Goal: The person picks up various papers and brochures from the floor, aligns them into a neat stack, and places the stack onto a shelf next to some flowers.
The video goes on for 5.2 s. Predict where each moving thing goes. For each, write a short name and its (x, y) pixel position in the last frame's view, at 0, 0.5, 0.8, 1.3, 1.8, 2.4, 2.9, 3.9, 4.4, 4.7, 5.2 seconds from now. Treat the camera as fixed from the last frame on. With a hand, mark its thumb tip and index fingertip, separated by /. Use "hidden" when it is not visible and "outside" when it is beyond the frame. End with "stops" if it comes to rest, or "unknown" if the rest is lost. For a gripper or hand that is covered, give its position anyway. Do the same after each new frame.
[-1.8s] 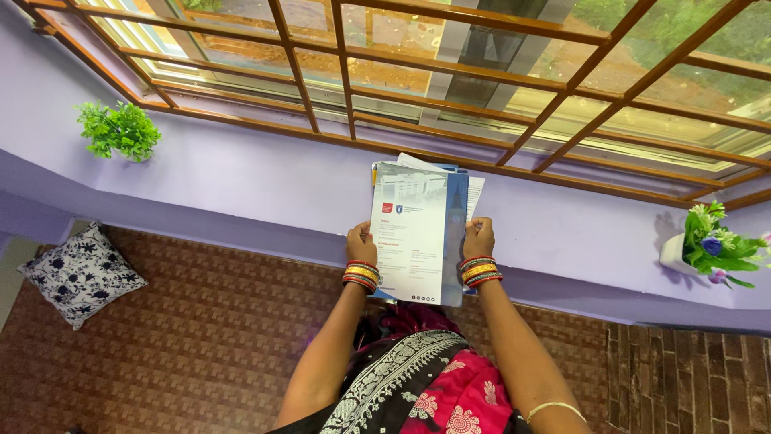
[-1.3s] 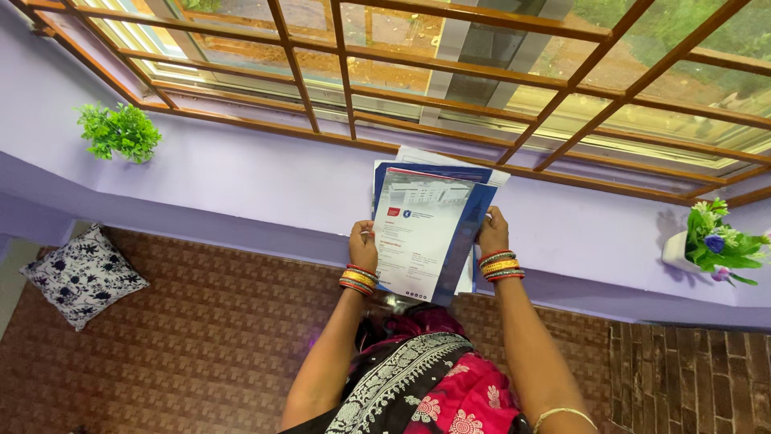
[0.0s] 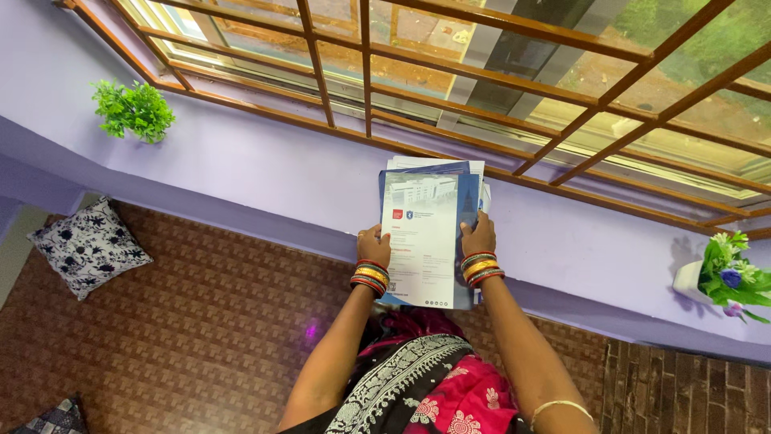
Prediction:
stack of papers and brochures: (429, 233) (429, 235) (429, 236) (427, 236) (450, 239) (431, 224) (428, 224) (433, 219) (434, 221) (441, 217) (437, 242)
left hand: (386, 234)/(380, 224) (387, 238)/(382, 223) (386, 238)/(380, 224) (384, 242)/(380, 224) (386, 223)/(384, 215) (401, 207)/(384, 204) (406, 214)/(395, 197) (397, 209)/(389, 185) (360, 232)/(357, 245) (386, 226)/(395, 235) (403, 237)/(407, 235)
right hand: (463, 220)/(479, 207) (466, 213)/(480, 203) (469, 206)/(480, 197) (455, 201)/(465, 214) (502, 247)/(507, 231) (464, 216)/(482, 193) (463, 219)/(481, 197) (473, 220)/(484, 211) (503, 248)/(501, 260) (481, 254)/(489, 262) (466, 279)/(466, 269)

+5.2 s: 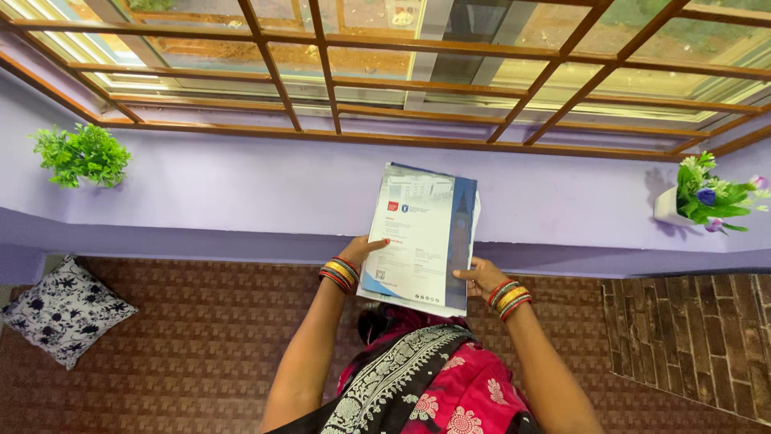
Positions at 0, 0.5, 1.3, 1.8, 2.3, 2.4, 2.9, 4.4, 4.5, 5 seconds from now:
stack of papers and brochures: (420, 239) (464, 202) (443, 191) (432, 183) (389, 269) (379, 303) (294, 432) outside outside outside
left hand: (387, 243)/(390, 240) (396, 211)/(394, 198) (399, 209)/(395, 207) (392, 209)/(391, 207) (378, 319)/(368, 305) (375, 347)/(364, 335) outside outside outside outside
right hand: (457, 267)/(455, 257) (471, 216)/(473, 211) (460, 204)/(476, 218) (453, 200)/(474, 218) (434, 275)/(424, 257) (424, 294)/(409, 277) (341, 395)/(315, 382) outside outside outside

